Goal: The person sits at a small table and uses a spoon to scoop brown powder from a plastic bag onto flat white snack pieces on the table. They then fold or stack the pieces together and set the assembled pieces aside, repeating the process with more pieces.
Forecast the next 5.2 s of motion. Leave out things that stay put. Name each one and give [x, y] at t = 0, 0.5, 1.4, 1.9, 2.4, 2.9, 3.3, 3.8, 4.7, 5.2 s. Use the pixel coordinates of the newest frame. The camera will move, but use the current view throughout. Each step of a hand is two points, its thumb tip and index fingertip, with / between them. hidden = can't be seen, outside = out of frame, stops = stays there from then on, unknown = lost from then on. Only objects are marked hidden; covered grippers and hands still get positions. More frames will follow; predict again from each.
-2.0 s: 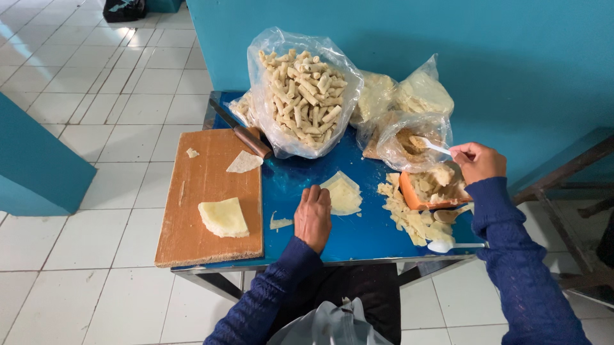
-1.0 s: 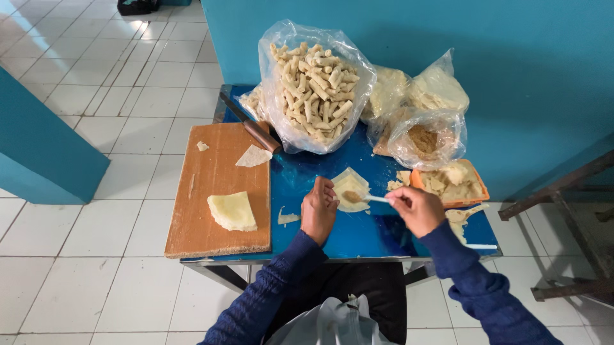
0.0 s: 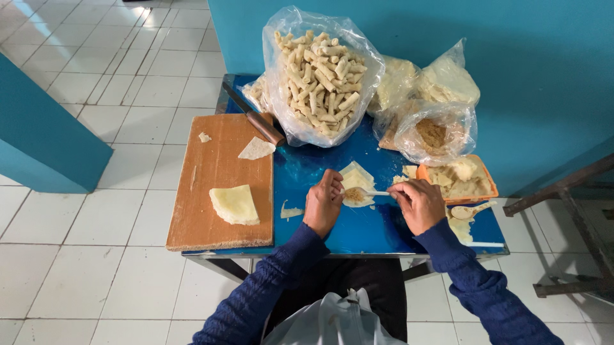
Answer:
white plastic spoon: [369, 194] [370, 192] [368, 191] [427, 155] [447, 149] stops
left hand: [345, 197]/[339, 181] [342, 196]/[339, 181] [341, 196]/[338, 182] [343, 196]/[342, 182] [345, 199]/[345, 185] [345, 197]/[345, 187] [342, 194]/[347, 188] [342, 194]/[348, 191] [346, 192]/[348, 192] [349, 188]/[350, 187]
right hand: [394, 192]/[392, 192] [393, 190]/[391, 190] [391, 188]/[389, 188] [452, 164]/[450, 158] [409, 190]/[401, 183] [377, 197]/[379, 196] [377, 199]/[374, 193] [371, 196]/[366, 192] [360, 192]/[359, 187] [368, 200]/[356, 193]

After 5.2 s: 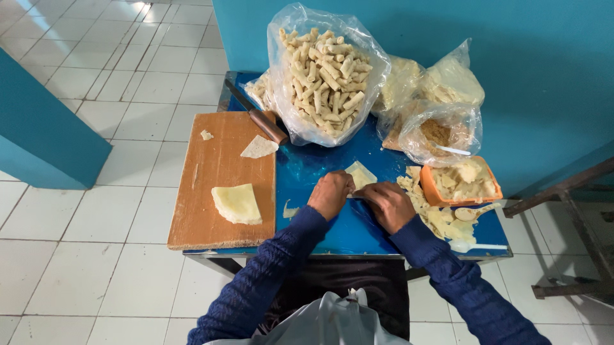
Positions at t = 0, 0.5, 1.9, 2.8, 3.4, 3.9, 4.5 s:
thin pale pastry wrapper: [358, 181] [358, 184] [354, 188] [356, 188] [352, 176] [350, 57] [350, 57]
left hand: [350, 188]/[351, 187] [349, 187]/[350, 186] [346, 190]/[347, 184] [343, 201]/[348, 188] [349, 213]/[356, 194] [351, 213]/[357, 194] [339, 195]/[339, 185]
right hand: [370, 200]/[358, 193] [378, 204]/[361, 200] [355, 193]/[358, 187] [368, 195]/[357, 183] [352, 177]/[348, 156] [387, 59]/[390, 36] [450, 150]/[457, 151]

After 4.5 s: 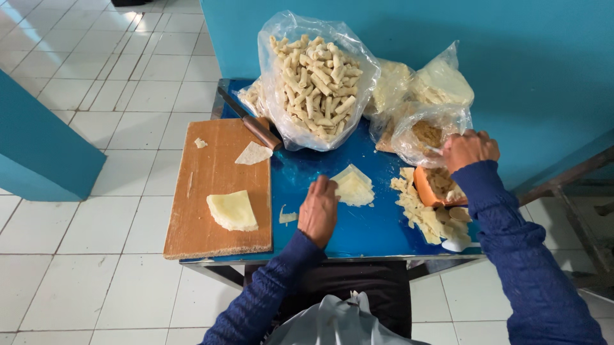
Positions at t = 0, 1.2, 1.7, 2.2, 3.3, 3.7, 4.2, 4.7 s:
white plastic spoon: [436, 150] [430, 154] [370, 193] [372, 197] [436, 150] stops
left hand: [336, 198]/[334, 188] [337, 191]/[333, 182] [343, 193]/[337, 179] [345, 192]/[341, 178] [346, 205]/[348, 187] [349, 206]/[350, 189] [349, 206]/[350, 191] [345, 189]/[348, 188]
right hand: [443, 150]/[450, 150] [449, 161]/[446, 155] [391, 196]/[393, 195] [393, 202]/[392, 199] [375, 196]/[379, 195] [374, 195]/[377, 192] [364, 201]/[362, 194] [359, 187]/[362, 185]

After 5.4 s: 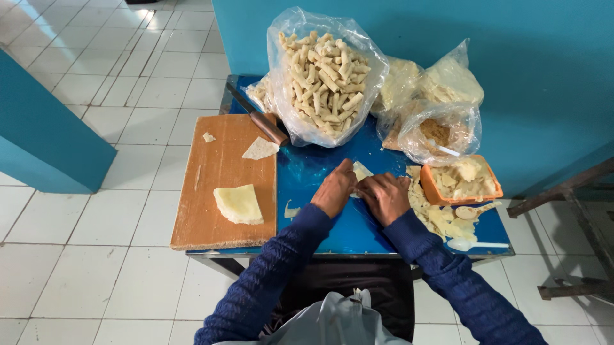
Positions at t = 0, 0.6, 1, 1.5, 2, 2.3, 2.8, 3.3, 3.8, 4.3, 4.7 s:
white plastic spoon: [443, 149] [443, 149] [443, 149] [443, 149] [443, 149] [444, 149] [442, 144] [445, 143] [448, 139] [381, 188] [360, 208]
thin pale pastry wrapper: [360, 179] [360, 181] [358, 172] [378, 154] hidden hidden hidden hidden hidden hidden hidden
thin pale pastry wrapper: hidden hidden [360, 183] [360, 183] [360, 183] [361, 180] [379, 188] [351, 200] stops
left hand: [355, 187]/[353, 185] [349, 178]/[351, 177] [345, 183]/[337, 168] [346, 179]/[339, 165] [346, 173]/[349, 167] [352, 174]/[345, 154] [373, 184]/[366, 165] [331, 205]/[340, 177] [331, 212]/[324, 187] [333, 212]/[326, 191] [334, 213]/[330, 191]
right hand: [359, 190]/[362, 188] [371, 191]/[361, 182] [373, 177]/[357, 155] [377, 149]/[378, 128] [449, 95]/[447, 102] [447, 145]/[446, 148] [450, 138]/[445, 143] [455, 136]/[451, 133] [468, 139]/[459, 135] [405, 193]/[396, 186] [384, 209]/[376, 204]

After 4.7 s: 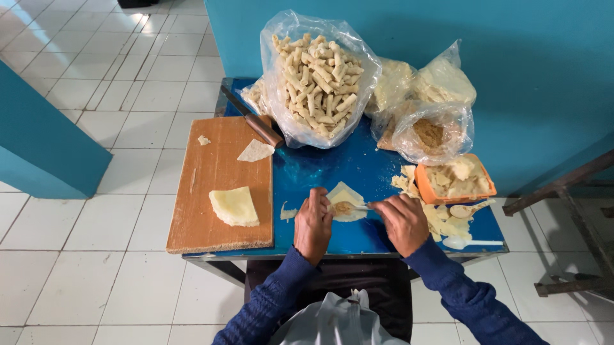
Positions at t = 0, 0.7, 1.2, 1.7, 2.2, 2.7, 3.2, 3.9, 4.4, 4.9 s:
white plastic spoon: [356, 208] [438, 150] [437, 145] stops
left hand: [330, 214]/[326, 192] [339, 214]/[335, 196] [339, 223]/[339, 208] [340, 224]/[341, 208] [341, 219]/[341, 208] [338, 203]/[341, 200] [336, 204]/[339, 198] [333, 207]/[339, 197] [329, 202]/[336, 195] [324, 226]/[334, 210]
right hand: [380, 209]/[372, 204] [463, 165]/[459, 162] [369, 215]/[372, 208] [359, 217]/[357, 203] [355, 204]/[356, 203] [351, 208]/[349, 204] [347, 206]/[348, 203] [345, 203]/[345, 199] [349, 206]/[346, 199] [358, 208]/[344, 191]

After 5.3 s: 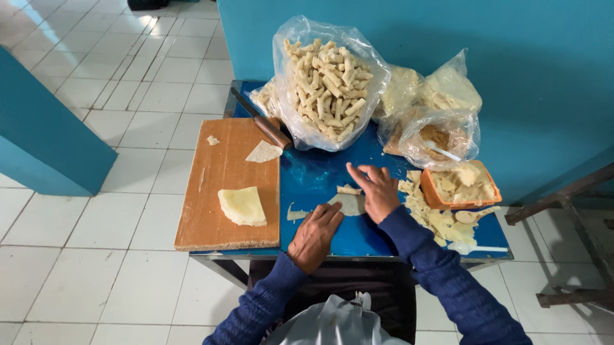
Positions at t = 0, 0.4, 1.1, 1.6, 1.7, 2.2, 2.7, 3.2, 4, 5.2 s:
white plastic spoon: [443, 151] [443, 151] [442, 152] [444, 150] [444, 153] [445, 154] [446, 150] [364, 209] [411, 171] [366, 207]
thin pale pastry wrapper: [348, 191] [362, 174] hidden hidden hidden hidden hidden hidden hidden hidden
thin pale pastry wrapper: [348, 204] [348, 204] [348, 204] [381, 194] [369, 203] [349, 210] stops
left hand: [328, 229]/[342, 214] [331, 227]/[343, 211] [333, 199]/[330, 195] [368, 192]/[364, 188] [353, 199]/[351, 193] [337, 213]/[334, 196] [334, 216]/[328, 194] [336, 217]/[328, 195] [340, 214]/[337, 195] [331, 213]/[327, 194]
right hand: [369, 190]/[346, 166] [363, 176]/[363, 152] [450, 144]/[449, 146] [451, 145]/[452, 146] [444, 146]/[446, 147] [448, 148]/[446, 148] [470, 160]/[466, 154] [390, 211]/[386, 207] [442, 186]/[439, 186] [392, 207]/[389, 203]

